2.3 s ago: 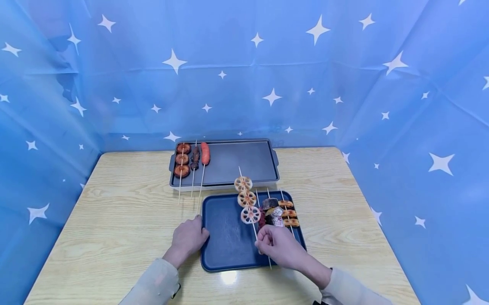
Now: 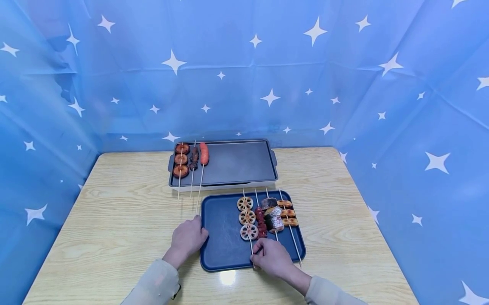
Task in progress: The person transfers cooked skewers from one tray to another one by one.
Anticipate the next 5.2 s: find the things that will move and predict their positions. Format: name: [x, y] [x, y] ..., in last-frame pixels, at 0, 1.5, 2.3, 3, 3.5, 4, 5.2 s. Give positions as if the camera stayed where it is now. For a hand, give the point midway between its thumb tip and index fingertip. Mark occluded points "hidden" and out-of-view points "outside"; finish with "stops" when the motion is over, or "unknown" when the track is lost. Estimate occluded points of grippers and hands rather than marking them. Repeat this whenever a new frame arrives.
right hand: [258, 258] [259, 261] [256, 235] [239, 207] [226, 198] [210, 198] [205, 198]

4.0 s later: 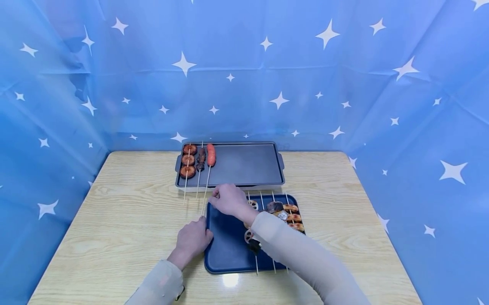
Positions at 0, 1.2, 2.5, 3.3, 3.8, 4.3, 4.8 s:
red sausage skewer: [211, 156] [211, 156] [222, 155] [227, 166] [228, 180] [228, 197] [226, 210]
right hand: [216, 200] [211, 199] [227, 200] [237, 219] [242, 238] [245, 258] [246, 269]

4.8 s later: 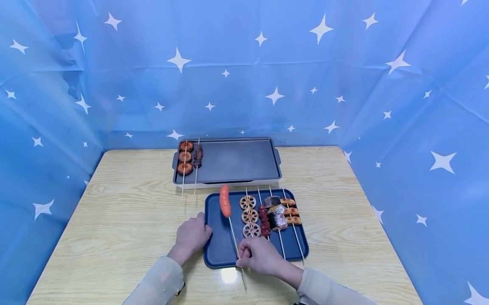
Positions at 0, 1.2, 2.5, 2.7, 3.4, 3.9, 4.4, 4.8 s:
red sausage skewer: [225, 203] [235, 208] [232, 205] stops
right hand: [245, 263] [248, 261] [243, 215] [237, 205] [208, 189] [204, 189] stops

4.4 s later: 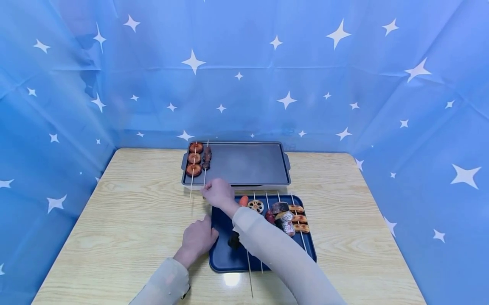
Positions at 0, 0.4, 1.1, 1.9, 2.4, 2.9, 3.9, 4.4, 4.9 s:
dark brown meat skewer: [206, 158] [206, 157] [211, 156] [222, 173] [224, 196] [226, 214] [233, 219] stops
right hand: [210, 194] [211, 193] [218, 196] [231, 222] [238, 248] [244, 266] stops

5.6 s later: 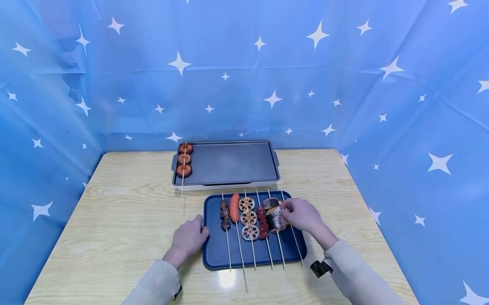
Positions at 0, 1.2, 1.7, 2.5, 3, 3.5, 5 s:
brown mushroom skewer: [184, 159] [184, 159] [185, 159] [186, 163] [182, 165] [196, 180] hidden
left hand: [210, 230] [189, 188] [190, 187] [191, 191] [193, 201] [204, 225] unknown
right hand: [286, 212] [307, 228] stops

